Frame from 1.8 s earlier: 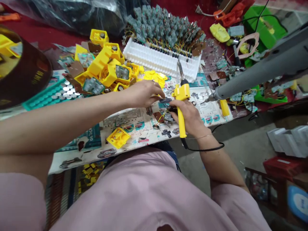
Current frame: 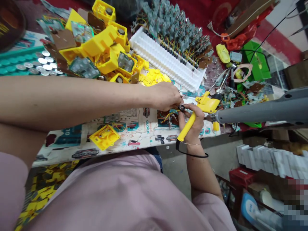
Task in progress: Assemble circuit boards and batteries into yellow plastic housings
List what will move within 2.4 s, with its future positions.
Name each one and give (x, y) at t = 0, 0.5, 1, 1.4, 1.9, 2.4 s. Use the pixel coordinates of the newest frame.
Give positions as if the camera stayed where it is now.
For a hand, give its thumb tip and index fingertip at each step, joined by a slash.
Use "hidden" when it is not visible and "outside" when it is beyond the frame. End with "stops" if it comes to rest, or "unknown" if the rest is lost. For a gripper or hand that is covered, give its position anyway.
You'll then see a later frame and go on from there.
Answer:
yellow soldering gun: (203, 108) (205, 107) (208, 106) (200, 109) (195, 117) (187, 123)
circuit board with yellow wires and speaker: (172, 116) (171, 116) (173, 117) (170, 119) (171, 119) (164, 125)
small brown circuit board: (180, 102) (180, 102) (180, 102) (180, 102) (180, 102) (145, 115)
left hand: (174, 105)/(174, 106) (172, 108)/(178, 107) (174, 97)/(173, 98) (168, 108)/(172, 107) (168, 107)/(168, 105) (140, 108)/(144, 107)
right hand: (180, 114)/(188, 106) (181, 113)/(191, 106) (183, 112)/(195, 105) (183, 117)/(184, 110) (183, 126)/(180, 119) (170, 133)/(171, 126)

